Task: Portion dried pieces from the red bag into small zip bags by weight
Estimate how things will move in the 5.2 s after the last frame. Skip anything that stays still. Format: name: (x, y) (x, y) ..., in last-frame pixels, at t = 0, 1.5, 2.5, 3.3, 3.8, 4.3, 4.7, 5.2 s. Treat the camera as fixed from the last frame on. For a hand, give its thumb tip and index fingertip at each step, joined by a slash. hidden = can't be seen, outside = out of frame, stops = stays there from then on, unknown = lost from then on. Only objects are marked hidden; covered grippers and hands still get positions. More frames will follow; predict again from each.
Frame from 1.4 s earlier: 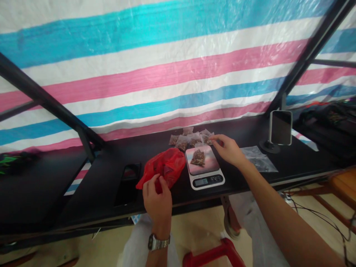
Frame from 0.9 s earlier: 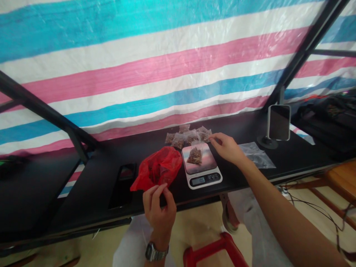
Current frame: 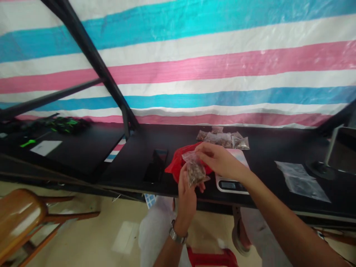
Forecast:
small clear zip bag of dried pieces: (194, 170) (196, 170) (229, 160) (228, 160) (229, 160) (210, 178) (189, 191) (176, 184)
left hand: (189, 168)/(193, 165) (191, 168)/(203, 176) (199, 179)/(201, 172) (200, 170)/(201, 167) (208, 185)/(218, 187) (211, 188)/(201, 169) (201, 190)/(199, 194) (181, 178)/(181, 178)
right hand: (199, 152)/(198, 157) (194, 155)/(189, 158) (240, 149)/(236, 148) (243, 148)/(238, 148) (237, 148)/(233, 147) (217, 162)/(215, 161) (197, 161)/(190, 162) (194, 161)/(195, 159)

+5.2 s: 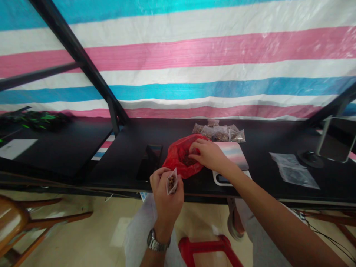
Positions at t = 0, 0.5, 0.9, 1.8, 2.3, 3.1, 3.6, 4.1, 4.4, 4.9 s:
small clear zip bag of dried pieces: (172, 182) (181, 179) (176, 177) (182, 172) (176, 175) (227, 154) (227, 154) (227, 154) (228, 154) (225, 159)
left hand: (177, 175)/(177, 175) (184, 177)/(186, 177) (184, 172)/(185, 176) (189, 174)/(186, 172) (187, 171)/(182, 169) (199, 179)/(198, 169) (194, 172)/(196, 170) (194, 173)/(197, 172) (193, 173)/(196, 173) (201, 164)/(199, 157)
right hand: (190, 156)/(191, 154) (191, 157)/(191, 154) (187, 160)/(188, 160) (191, 172)/(187, 169) (194, 158)/(192, 155) (239, 140)/(237, 140) (248, 138)/(243, 139) (238, 141)/(234, 143) (236, 141)/(234, 144) (230, 141)/(230, 141)

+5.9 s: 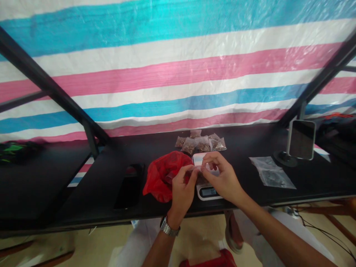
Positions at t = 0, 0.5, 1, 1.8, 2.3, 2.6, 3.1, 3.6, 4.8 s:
small clear zip bag of dried pieces: (201, 176) (200, 174) (200, 174) (206, 177) (205, 179) (204, 140) (197, 142) stops
left hand: (197, 169)/(196, 167) (195, 166)/(197, 166) (193, 166)/(194, 168) (201, 173)/(202, 175) (199, 172)/(201, 173) (178, 174)/(184, 167) (209, 214)/(219, 214) (211, 233)/(207, 239) (101, 195)/(113, 186)
right hand: (204, 167)/(204, 160) (203, 165)/(204, 155) (201, 165)/(204, 154) (203, 172)/(204, 160) (204, 169)/(209, 164) (202, 127)/(207, 125) (202, 135)/(198, 133) (161, 215)/(152, 223) (142, 188)/(137, 180)

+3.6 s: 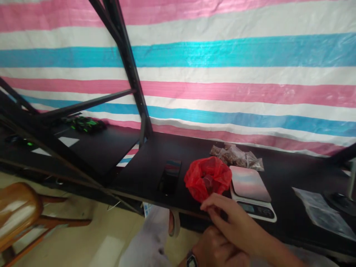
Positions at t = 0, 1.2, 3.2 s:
left hand: (246, 250)/(240, 255) (152, 176)/(159, 171) (164, 182)/(168, 182)
right hand: (208, 208)/(199, 213) (182, 181)/(177, 172) (265, 259)/(254, 255)

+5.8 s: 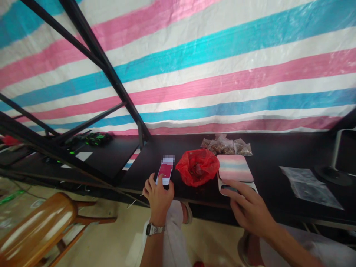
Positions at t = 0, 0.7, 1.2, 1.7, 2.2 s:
right hand: (233, 194)/(219, 190) (233, 163)/(227, 157) (232, 163)/(227, 158) (234, 163)/(228, 157) (236, 163)/(229, 157)

